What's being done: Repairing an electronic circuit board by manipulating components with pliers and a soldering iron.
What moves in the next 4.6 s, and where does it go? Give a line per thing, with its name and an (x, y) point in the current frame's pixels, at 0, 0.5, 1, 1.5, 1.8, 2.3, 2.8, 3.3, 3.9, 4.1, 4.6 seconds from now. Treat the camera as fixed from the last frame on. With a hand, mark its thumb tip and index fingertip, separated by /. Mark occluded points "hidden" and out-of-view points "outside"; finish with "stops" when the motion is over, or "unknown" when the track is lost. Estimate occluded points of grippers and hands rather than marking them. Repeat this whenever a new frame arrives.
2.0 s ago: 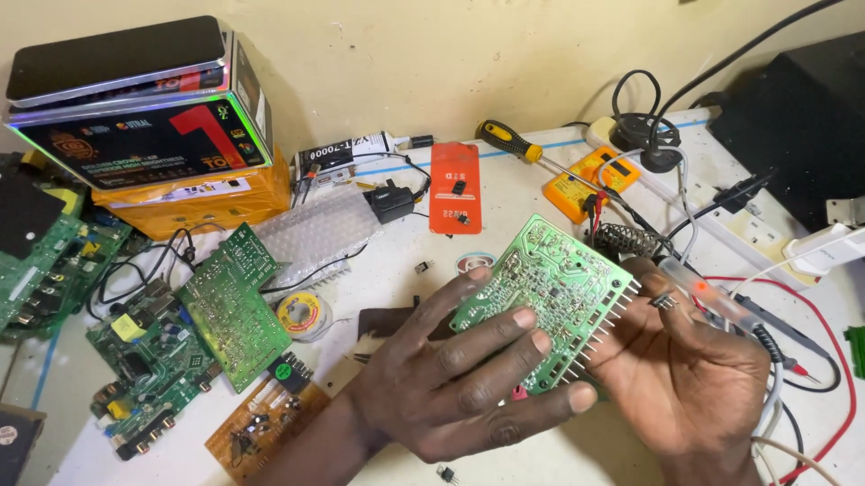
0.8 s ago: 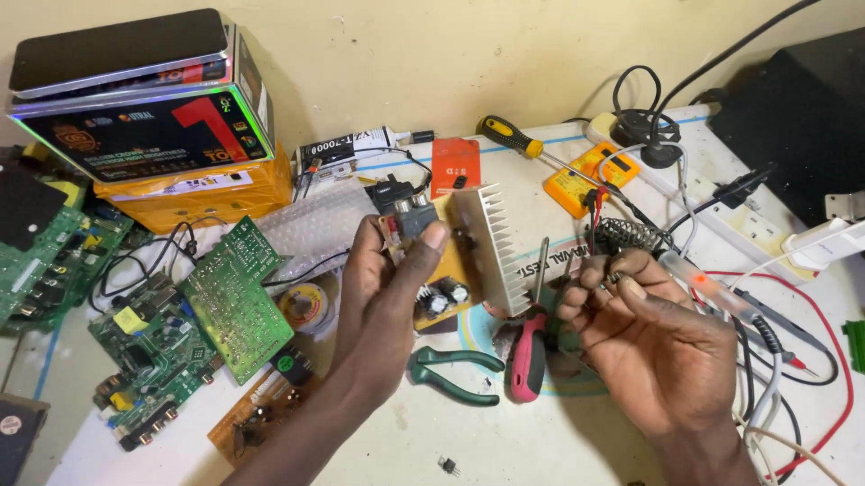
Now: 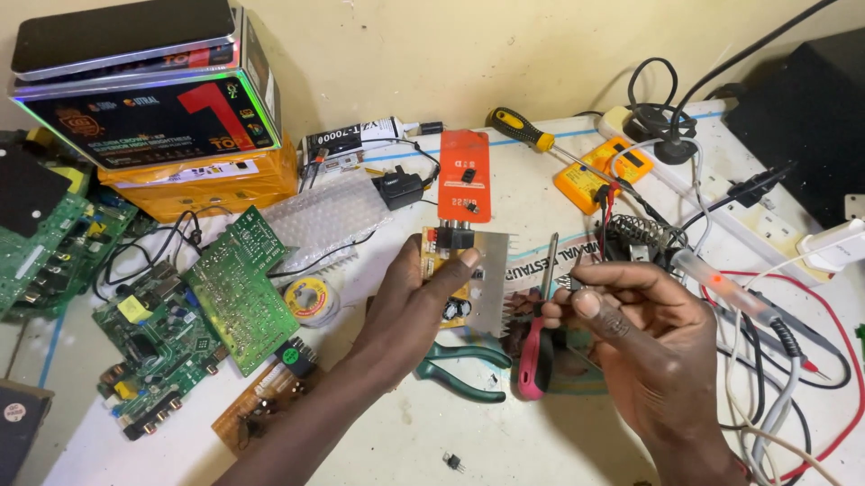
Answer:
circuit board with metal heatsink: (464, 278) (460, 292) (447, 298) stops
small black multi-pin chip: (573, 285) (549, 286) (543, 291) (439, 212) (458, 226) (471, 240) (475, 238) (484, 248) (488, 260) (489, 263) (488, 270)
green-handled needle-nose pliers: (439, 364) (439, 364) (439, 364) (439, 364) (435, 363) (525, 344) (604, 286) (564, 307) stops
left hand: (471, 253)/(432, 233) (465, 260)/(442, 236) (532, 314)/(547, 276) (446, 229)/(438, 211) (456, 239)/(454, 217) (466, 251)/(467, 230) (471, 247)/(482, 221) (474, 253)/(488, 233) (479, 266)/(490, 249) (482, 267)/(490, 255) (484, 272)/(493, 260)
right hand: (586, 305)/(581, 275) (561, 297)/(553, 281) (560, 303)/(556, 293) (453, 385)/(484, 369) (450, 386)/(454, 368) (531, 357)/(565, 345) (571, 298)/(564, 312) (542, 323)/(529, 311) (548, 319)/(562, 329) (548, 321)/(551, 325) (549, 324)/(554, 331)

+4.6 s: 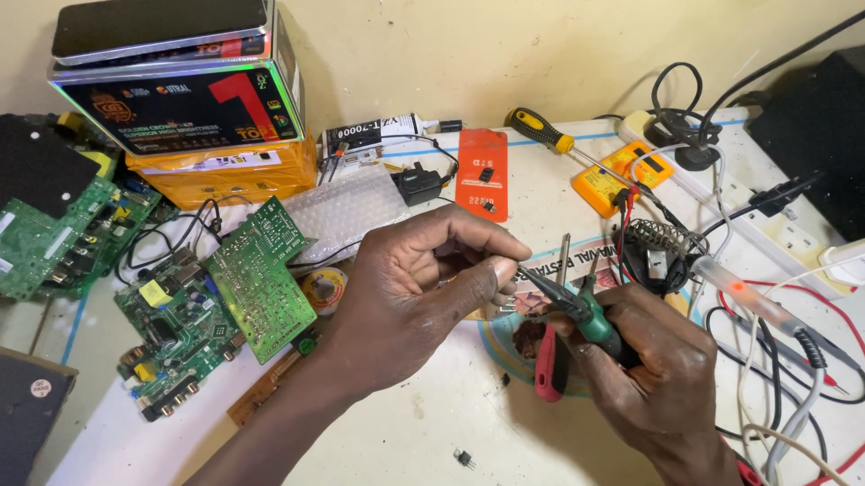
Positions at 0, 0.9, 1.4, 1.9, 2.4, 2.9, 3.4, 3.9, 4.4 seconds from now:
small black multi-pin chip: (515, 267) (509, 270) (509, 270) (512, 274) (514, 279) (507, 253) (520, 261) (546, 297) (545, 292)
green-handled needle-nose pliers: (587, 312) (580, 318) (577, 318) (584, 322) (591, 326) (586, 311) (458, 378) (468, 382) (468, 382)
left hand: (511, 269)/(521, 258) (505, 270)/(514, 264) (507, 272)/(517, 258) (510, 276)/(519, 264) (511, 278)/(520, 268) (493, 259)/(513, 242) (514, 269)/(523, 253) (543, 303)/(536, 289) (445, 253)/(416, 261)
right hand: (570, 325)/(574, 332) (560, 332)/(565, 339) (568, 329)/(559, 332) (572, 332)/(585, 350) (580, 334)/(614, 359) (583, 325)/(580, 315) (473, 393)/(486, 382) (548, 324)/(560, 294) (546, 303)/(556, 294)

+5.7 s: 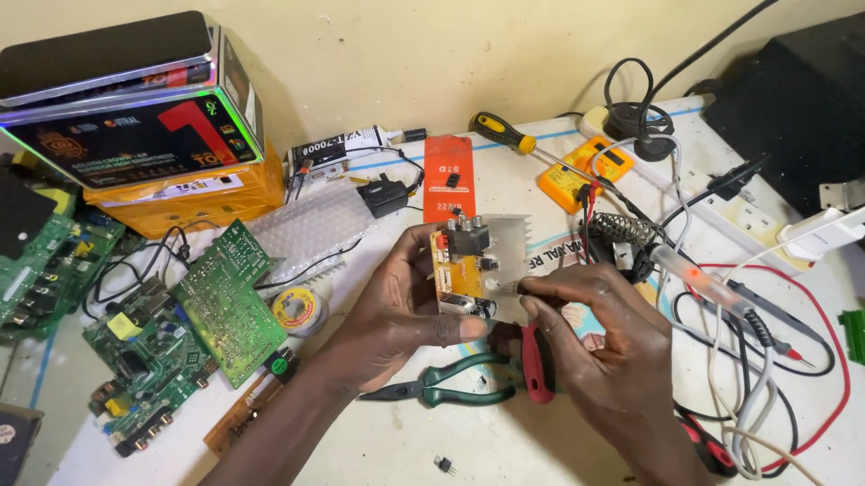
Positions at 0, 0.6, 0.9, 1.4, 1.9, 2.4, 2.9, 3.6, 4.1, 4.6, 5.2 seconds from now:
circuit board with metal heatsink: (480, 267) (491, 275) (494, 274) (499, 272) (499, 273) (502, 276) (507, 281) (508, 291) (505, 303) (507, 347) (482, 366)
small black multi-pin chip: (518, 289) (495, 292) (496, 292) (497, 291) (498, 293) (498, 295) (506, 299) (509, 301) (524, 295) hidden hidden
left hand: (475, 331)/(463, 239) (487, 338)/(474, 240) (488, 338)/(476, 241) (490, 337)/(477, 243) (490, 339)/(475, 240) (491, 340)/(478, 241) (501, 348)/(483, 247) (508, 349)/(484, 254) (504, 321)/(480, 228) (478, 318)/(479, 279) (486, 343)/(469, 313)
right hand: (532, 299)/(528, 281) (512, 301)/(508, 282) (513, 300)/(510, 282) (515, 300)/(512, 283) (516, 299)/(512, 286) (516, 300)/(511, 288) (519, 297)/(516, 291) (519, 309)/(520, 286) (536, 301)/(562, 260) (537, 321)/(542, 279) (521, 325)/(524, 283)

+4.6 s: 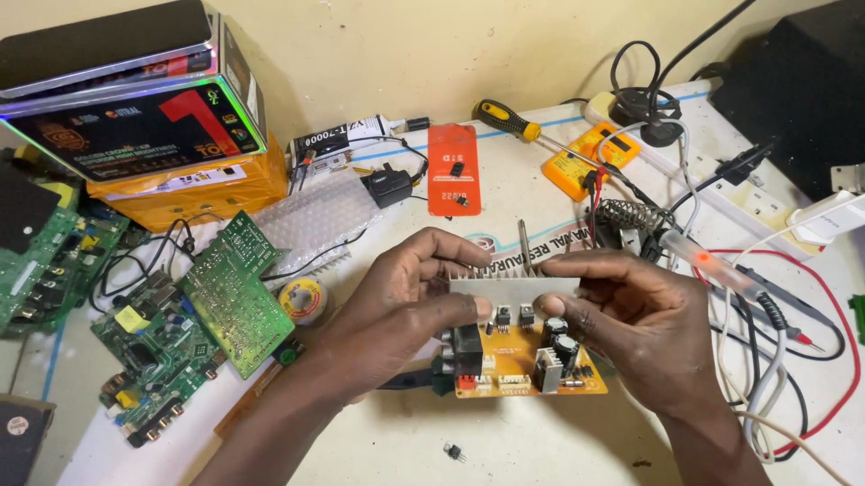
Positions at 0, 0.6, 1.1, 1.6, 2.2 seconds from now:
circuit board with metal heatsink: (520, 335) (506, 354) (503, 348) (446, 271) (452, 285)
left hand: (488, 306)/(487, 267) (496, 331)/(478, 302) (499, 323)/(476, 294) (440, 251)/(422, 245) (449, 264)/(435, 253)
right hand: (546, 310)/(551, 267) (531, 313)/(533, 272) (538, 304)/(531, 267) (613, 303)/(606, 286) (665, 293)/(651, 281)

